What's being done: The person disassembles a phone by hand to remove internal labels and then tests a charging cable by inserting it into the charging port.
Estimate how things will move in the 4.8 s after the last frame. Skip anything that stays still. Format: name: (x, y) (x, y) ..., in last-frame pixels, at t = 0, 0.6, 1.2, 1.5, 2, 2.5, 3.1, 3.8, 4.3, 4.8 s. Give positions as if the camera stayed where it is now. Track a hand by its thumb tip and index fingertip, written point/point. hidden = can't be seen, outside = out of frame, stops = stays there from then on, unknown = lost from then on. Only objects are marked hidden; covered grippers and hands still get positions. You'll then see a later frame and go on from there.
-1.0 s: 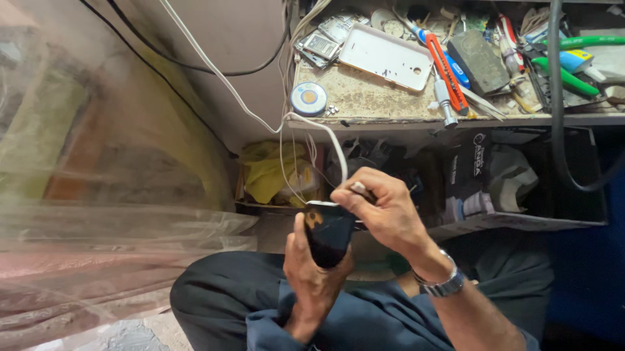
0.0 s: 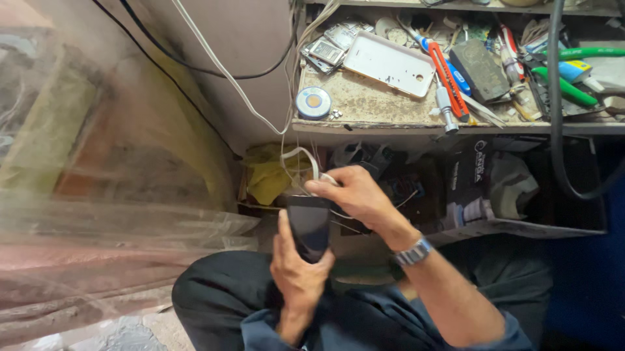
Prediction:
black smartphone: (310, 228) (369, 200) (372, 213) (366, 216) (366, 229) (365, 230) (366, 229) (372, 234) (373, 235) (372, 225)
white charging cable: (309, 156) (396, 204) (406, 194) (417, 206) (382, 208) (376, 202) (381, 176) (393, 170) (389, 175) (383, 165)
left hand: (328, 248)/(281, 209) (380, 222)/(344, 179) (374, 244)/(350, 195) (374, 235)/(343, 192) (373, 245)/(347, 202) (369, 247)/(346, 203) (370, 247)/(349, 202) (362, 253)/(361, 208) (363, 255)/(362, 206) (368, 251)/(352, 198)
right hand: (311, 186)/(325, 200) (381, 162)/(379, 171) (422, 138)/(426, 151) (433, 154)/(441, 160) (410, 224)/(405, 214) (401, 216)/(400, 207) (403, 227)/(395, 213) (416, 231)/(400, 226) (419, 234)/(404, 228) (424, 210)/(419, 192)

